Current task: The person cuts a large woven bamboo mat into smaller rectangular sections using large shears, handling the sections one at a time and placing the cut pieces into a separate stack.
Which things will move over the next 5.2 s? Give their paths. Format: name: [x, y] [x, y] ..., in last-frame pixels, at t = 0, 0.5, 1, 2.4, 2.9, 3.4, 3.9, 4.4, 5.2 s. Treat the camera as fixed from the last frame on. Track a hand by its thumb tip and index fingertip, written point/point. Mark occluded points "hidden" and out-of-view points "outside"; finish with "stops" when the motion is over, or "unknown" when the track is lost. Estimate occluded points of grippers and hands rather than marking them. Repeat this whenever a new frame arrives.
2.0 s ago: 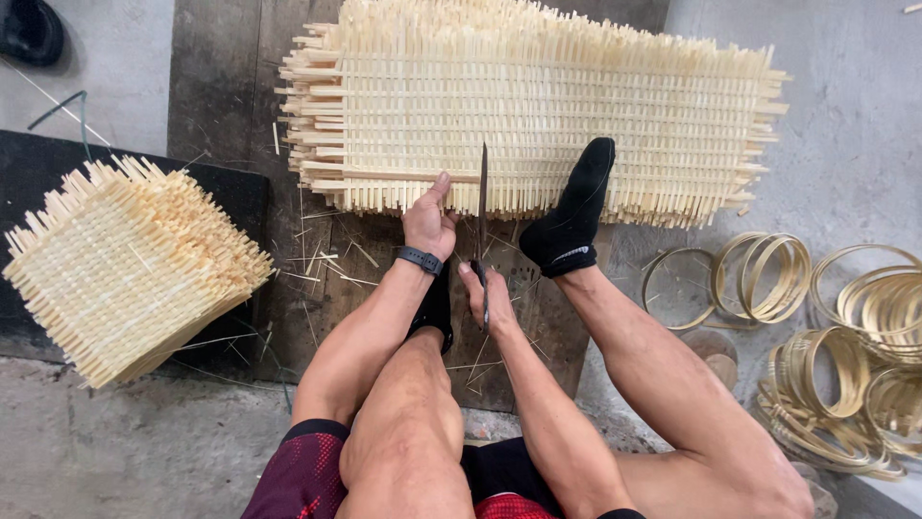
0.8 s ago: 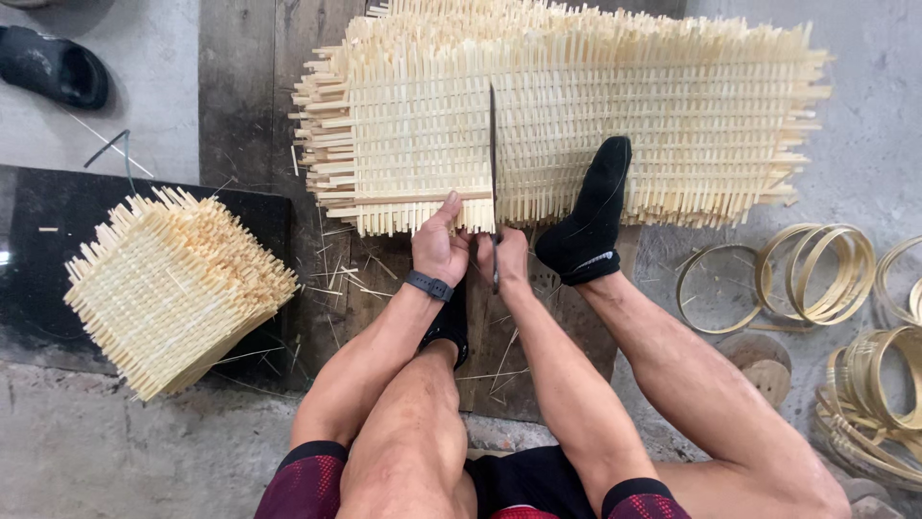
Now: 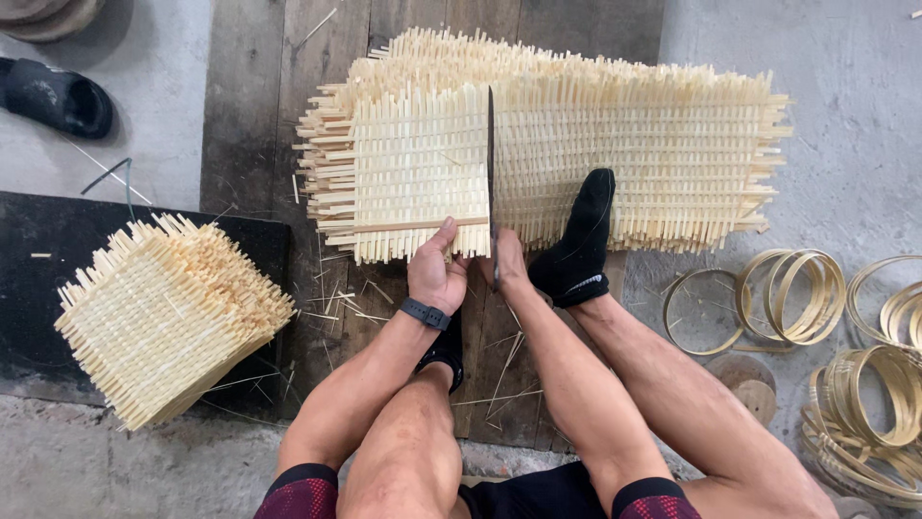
large metal shears: [491, 187] [494, 164] [536, 185] [665, 323] [761, 392] [871, 470] [688, 119] [589, 116] [600, 322]
bamboo measuring stick: [421, 225] [421, 222] [377, 229] [615, 301] [706, 328] [813, 359] [545, 174] [515, 168] [515, 168]
woven bamboo mat: [562, 161] [629, 153] [629, 153] [629, 153] [629, 153] [629, 153] [623, 136] [620, 137] [632, 142]
square woven bamboo piece: hidden [418, 173] [382, 166] [188, 279] [132, 336] [111, 301] stops
left hand: [447, 221]/[451, 219] [444, 222]/[450, 217] [418, 236]/[419, 235] [177, 336]/[100, 342] [169, 340]/[90, 324] [324, 244]/[302, 205] [491, 183]/[450, 168] [496, 178]/[452, 149] [486, 162]/[478, 142]
right hand: [481, 232]/[483, 240] [495, 205]/[479, 214] [477, 249]/[495, 235] [591, 353]/[600, 348] [638, 311]/[647, 287] [821, 439]/[818, 436] [614, 178]/[629, 172] [575, 169]/[579, 165] [586, 345]/[581, 349]

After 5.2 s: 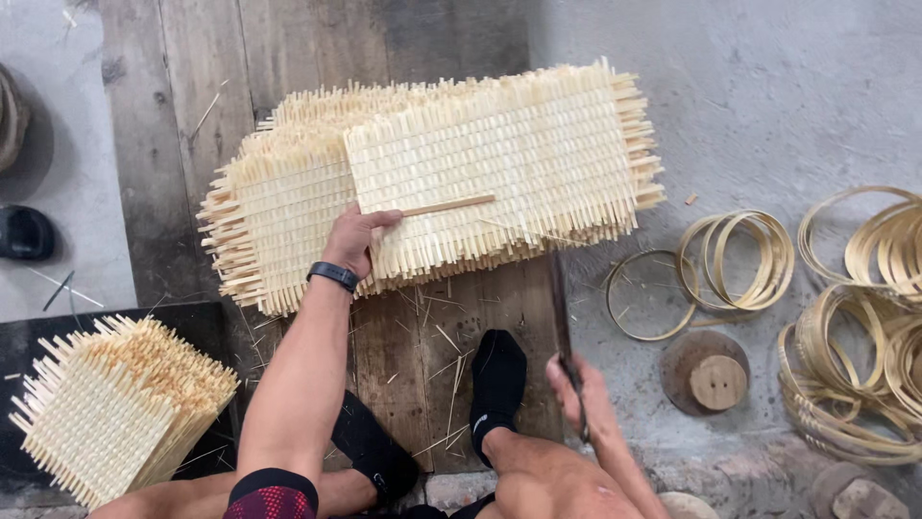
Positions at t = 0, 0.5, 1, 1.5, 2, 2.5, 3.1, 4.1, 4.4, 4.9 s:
large metal shears: [563, 339] [517, 285] [508, 285] [507, 280] [516, 294] [506, 284] [488, 312] [490, 303] [485, 303] [487, 293]
bamboo measuring stick: [432, 209] [430, 212] [427, 213] [428, 216] [425, 212] [426, 215] [408, 239] [412, 257] [412, 258] [412, 264]
woven bamboo mat: [490, 166] [504, 177] [498, 172] [502, 174] [506, 173] [507, 175] [497, 201] [477, 216] stops
left hand: [397, 213]/[390, 195] [391, 220]/[381, 196] [389, 222]/[380, 199] [391, 225]/[379, 199] [386, 220]/[376, 196] [388, 225]/[381, 200] [369, 243]/[360, 229] [447, 280]/[448, 279] [447, 283]/[448, 279] [448, 289]/[451, 285]
right hand: [551, 367]/[550, 371] [508, 322]/[507, 325] [504, 321]/[503, 319] [502, 314]/[508, 332] [510, 330]/[505, 333] [504, 321]/[513, 333] [483, 344]/[489, 350] [477, 332]/[488, 338] [480, 338]/[487, 341] [481, 325]/[486, 333]

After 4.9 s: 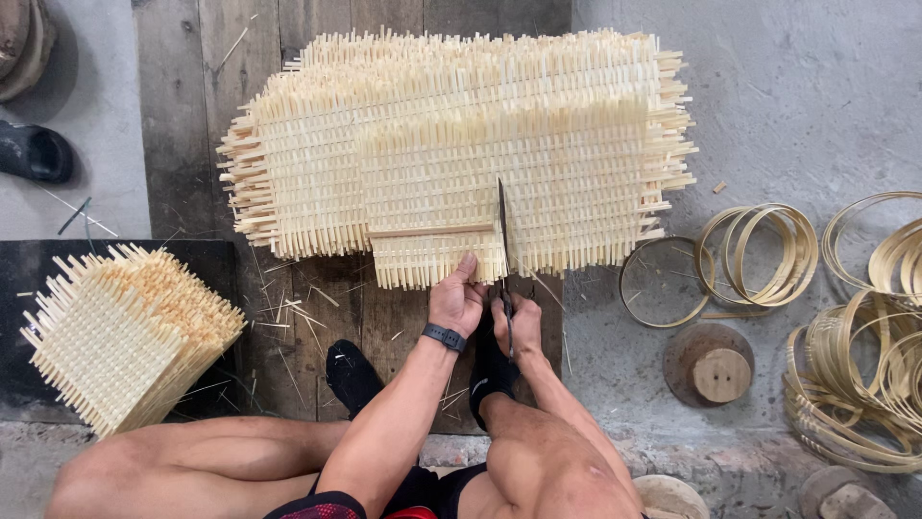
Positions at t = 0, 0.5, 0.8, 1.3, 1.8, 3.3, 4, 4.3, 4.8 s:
large metal shears: [506, 267] [510, 251] [505, 253] [510, 250] [508, 235] hidden [465, 263] stops
bamboo measuring stick: [431, 231] [435, 236] [430, 239] [425, 241] [429, 243] [459, 237] [711, 300] [691, 256] [662, 195]
woven bamboo mat: [504, 190] [505, 200] [502, 198] [505, 210] [605, 200] [605, 200] [605, 200] [605, 200] [589, 205]
square woven bamboo piece: hidden hidden hidden hidden [436, 224] [491, 222] [625, 244] [596, 230] [583, 218]
left hand: [466, 259]/[469, 255] [470, 263]/[476, 260] [465, 266]/[472, 260] [457, 261]/[466, 260] [464, 271]/[472, 266] [490, 298]/[484, 279] [566, 329]/[560, 300] [496, 254]/[488, 239] [539, 248]/[534, 237]
right hand: [496, 299]/[500, 307] [499, 289]/[499, 291] [498, 290]/[497, 295] [505, 280]/[505, 301] [502, 272]/[501, 271] [568, 266]/[583, 257] [642, 304]/[646, 293] [646, 256]/[645, 249] [635, 228]/[645, 215]

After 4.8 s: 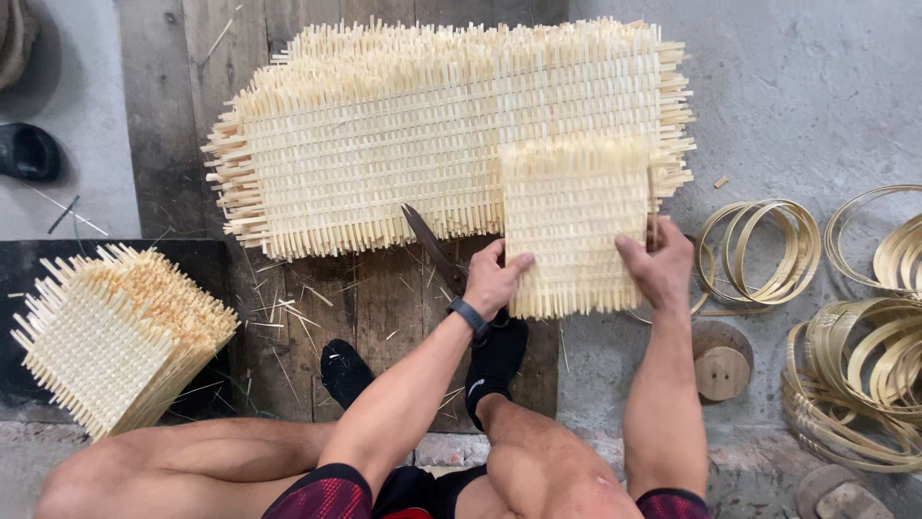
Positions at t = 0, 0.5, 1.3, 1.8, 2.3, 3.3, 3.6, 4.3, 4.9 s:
large metal shears: [444, 262] [444, 262] [444, 262] [444, 262] [491, 253] [578, 371] stops
bamboo measuring stick: [653, 209] [553, 325] [537, 322] [564, 333] [512, 272] [699, 312] [776, 328] [533, 323] [493, 334]
woven bamboo mat: [579, 219] [64, 134] hidden hidden hidden hidden hidden hidden hidden
square woven bamboo piece: [573, 231] [71, 133] [114, 366] [127, 373] [132, 367] stops
left hand: [530, 258]/[526, 247] [108, 192]/[83, 154] [197, 343]/[199, 338] [210, 358]/[223, 355] [250, 381]/[261, 383] [312, 294]/[312, 286] [338, 228]/[324, 230] [340, 243]/[321, 250] [344, 236]/[324, 243]
right hand: [625, 241]/[635, 228] [551, 338]/[554, 345] [524, 341]/[540, 355] [542, 330]/[556, 353] [520, 302]/[533, 288] [633, 396]/[638, 395] [814, 313]/[811, 330] [545, 344]/[559, 339] [499, 354]/[514, 349]

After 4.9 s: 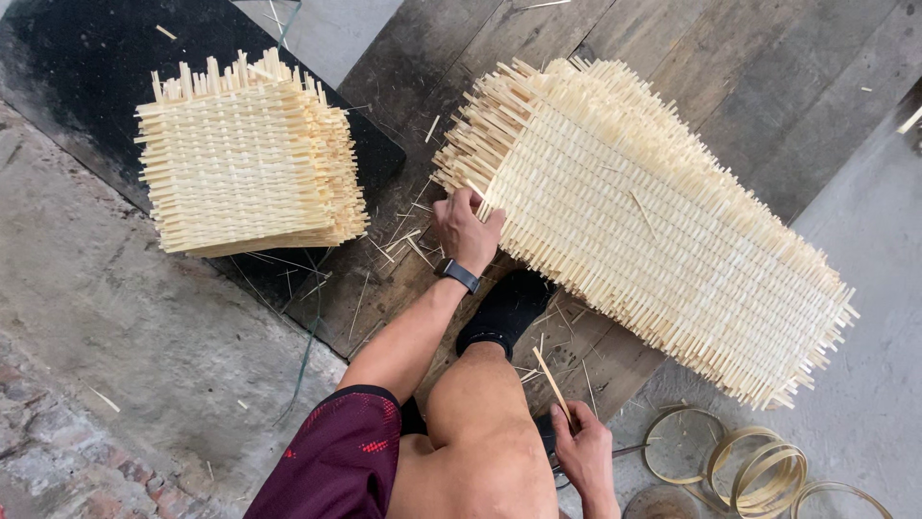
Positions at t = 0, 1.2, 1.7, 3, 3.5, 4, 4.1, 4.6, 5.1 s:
bamboo measuring stick: [555, 386] [834, 415] [742, 369] [717, 360] [717, 360] [713, 357] [712, 356] [701, 364] [783, 439]
woven bamboo mat: [655, 242] [726, 262] [673, 251] [670, 261] [668, 260] [668, 257] [666, 256] [664, 237] [739, 251]
left hand: [500, 213]/[477, 202] [518, 233]/[503, 216] [509, 216]/[487, 208] [498, 210]/[459, 184] [496, 210]/[478, 189] [516, 205]/[481, 174] [523, 209]/[509, 183] [513, 197]/[503, 209] [570, 239]/[574, 235]
right hand: [555, 408]/[561, 409] [764, 363]/[772, 367] [709, 333]/[706, 337] [688, 327]/[688, 333] [689, 327]/[686, 334] [685, 328]/[684, 334] [683, 328]/[683, 335] [681, 338]/[671, 347] [777, 401]/[772, 364]

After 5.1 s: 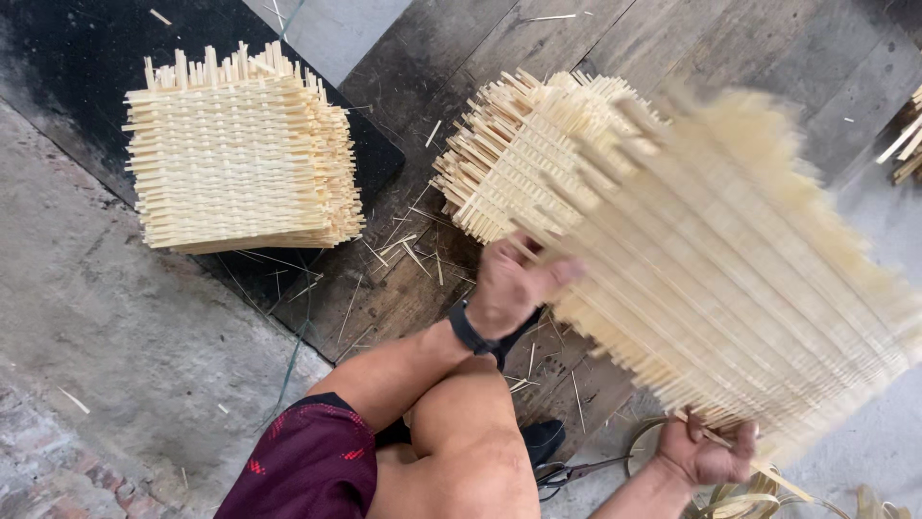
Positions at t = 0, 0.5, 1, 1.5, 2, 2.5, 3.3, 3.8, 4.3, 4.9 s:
bamboo measuring stick: [756, 464] [701, 394] [680, 374] [675, 372] [669, 371] [678, 384] [570, 280] [495, 209] stops
woven bamboo mat: [728, 274] [663, 263] [661, 263] [659, 260] [653, 259] [656, 262] [660, 260] [651, 269] [656, 274] [619, 250]
left hand: [574, 265]/[576, 259] [506, 207]/[496, 201] [509, 213]/[467, 203] [502, 220]/[458, 190] [501, 220]/[481, 210] [509, 213]/[483, 201] [499, 206]/[504, 182] [506, 221]/[506, 203] [518, 224]/[509, 204] [504, 207]/[499, 199]
right hand: [754, 427]/[751, 389] [679, 349]/[678, 344] [660, 333]/[658, 330] [660, 332]/[657, 330] [654, 333]/[653, 331] [661, 341]/[656, 344] [625, 369]/[633, 362] [549, 243]/[550, 232] [541, 238]/[546, 230] [560, 456]/[571, 479]

